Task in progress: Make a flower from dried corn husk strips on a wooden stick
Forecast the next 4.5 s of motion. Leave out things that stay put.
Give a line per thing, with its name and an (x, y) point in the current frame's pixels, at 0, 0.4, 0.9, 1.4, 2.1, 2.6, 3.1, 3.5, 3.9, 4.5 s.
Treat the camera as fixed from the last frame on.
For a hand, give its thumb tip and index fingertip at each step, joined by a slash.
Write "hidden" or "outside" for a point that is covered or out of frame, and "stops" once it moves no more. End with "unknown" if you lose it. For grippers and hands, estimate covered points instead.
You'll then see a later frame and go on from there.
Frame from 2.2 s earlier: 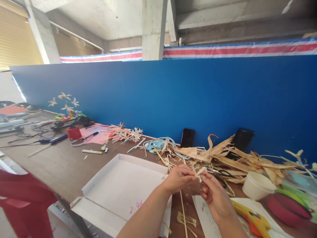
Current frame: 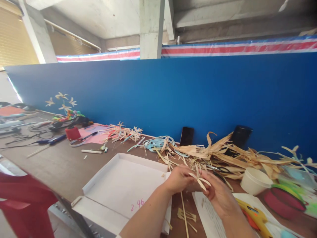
small corn husk flower: (199, 179) (200, 180) (201, 183) (199, 182) (195, 173) (194, 173) (198, 180) (199, 184) (199, 185) (196, 174)
left hand: (197, 179)/(198, 180) (197, 180)/(198, 180) (198, 182)/(199, 183) (195, 182)/(196, 185) (194, 175)/(194, 174) (194, 174)/(194, 174) (198, 183)/(198, 181) (201, 189)/(199, 186) (201, 190)/(199, 188) (194, 176)/(195, 175)
right hand: (203, 173)/(200, 170) (202, 173)/(202, 172) (202, 175)/(203, 178) (201, 176)/(201, 180) (208, 170)/(203, 169) (202, 172)/(202, 175) (203, 171)/(201, 166) (198, 175)/(198, 171) (196, 176)/(196, 172) (204, 171)/(201, 168)

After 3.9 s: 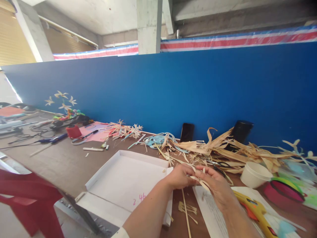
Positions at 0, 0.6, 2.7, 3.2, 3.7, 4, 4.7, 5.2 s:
small corn husk flower: (200, 179) (196, 169) (186, 157) (181, 155) (180, 155) (180, 155) (176, 152) (181, 157)
black-handled scissors: (218, 165) (218, 165) hidden (198, 164) (194, 163) (196, 166) (199, 166) (204, 166)
left hand: (201, 184)/(199, 182) (195, 171)/(196, 170) (184, 159)/(186, 159) (180, 156)/(182, 156) (179, 157)/(181, 156) (178, 156)/(181, 154) (174, 154)/(178, 153) (177, 157)/(182, 156)
right hand: (197, 170)/(196, 167) (204, 166)/(201, 163) unknown

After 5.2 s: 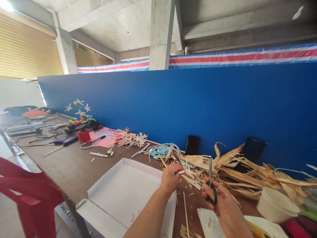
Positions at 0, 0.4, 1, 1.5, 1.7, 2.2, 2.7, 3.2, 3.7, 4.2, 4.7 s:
small corn husk flower: (185, 172) (192, 176) (188, 170) (187, 169) (188, 170) (189, 172) (193, 177) (193, 177) (191, 174) (187, 167) (189, 170)
black-handled scissors: (211, 185) (211, 185) (205, 188) (205, 188) (205, 188) (204, 188) (204, 187) (204, 187) (205, 188) (209, 195) (218, 202)
left hand: (181, 172)/(187, 171) (190, 178)/(192, 181) (185, 173)/(187, 177) (184, 172)/(188, 174) (185, 173)/(188, 174) (187, 174)/(190, 176) (189, 178)/(192, 180) (189, 178)/(192, 181) (187, 176)/(190, 180) (184, 170)/(188, 172) (187, 171)/(191, 171)
right hand: (203, 185)/(205, 178) (208, 183)/(205, 179) (205, 188)/(199, 185) (204, 190)/(199, 185) (203, 189)/(198, 184) (201, 189)/(197, 184) (201, 189)/(197, 183) (201, 189)/(197, 184) (201, 189)/(198, 184) (207, 193)/(202, 191) (215, 204)/(210, 202)

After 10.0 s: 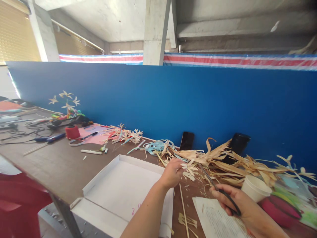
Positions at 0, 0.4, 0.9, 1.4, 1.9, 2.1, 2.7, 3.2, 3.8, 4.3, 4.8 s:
black-handled scissors: (216, 189) (215, 187) (211, 185) (212, 185) (210, 187) (212, 184) (208, 182) (207, 194) stops
right hand: (212, 189)/(210, 191) (211, 187)/(210, 191) (206, 185)/(205, 187) (209, 186)/(207, 190) (205, 187)/(204, 191) (205, 183)/(204, 180) (203, 183)/(202, 180) (204, 193)/(201, 192) stops

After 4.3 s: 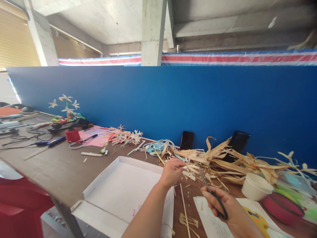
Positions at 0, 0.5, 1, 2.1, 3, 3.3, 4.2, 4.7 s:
small corn husk flower: (188, 166) (188, 166) (187, 165) (193, 170) (194, 172) (192, 170) (187, 163) (187, 163)
black-handled scissors: (210, 191) (209, 192) (211, 192) (208, 186) (208, 185) (211, 185) (209, 188) (204, 199)
left hand: (185, 167)/(188, 165) (185, 166)/(188, 165) (184, 166)/(187, 164) (191, 171)/(192, 171) (193, 174)/(193, 174) (189, 171)/(193, 172) (185, 165)/(186, 165) (185, 165)/(186, 165)
right hand: (203, 189)/(202, 191) (203, 191)/(203, 193) (207, 192)/(205, 193) (202, 185)/(200, 185) (201, 183)/(200, 184) (204, 183)/(202, 183) (202, 188)/(202, 188) (197, 205)/(200, 195)

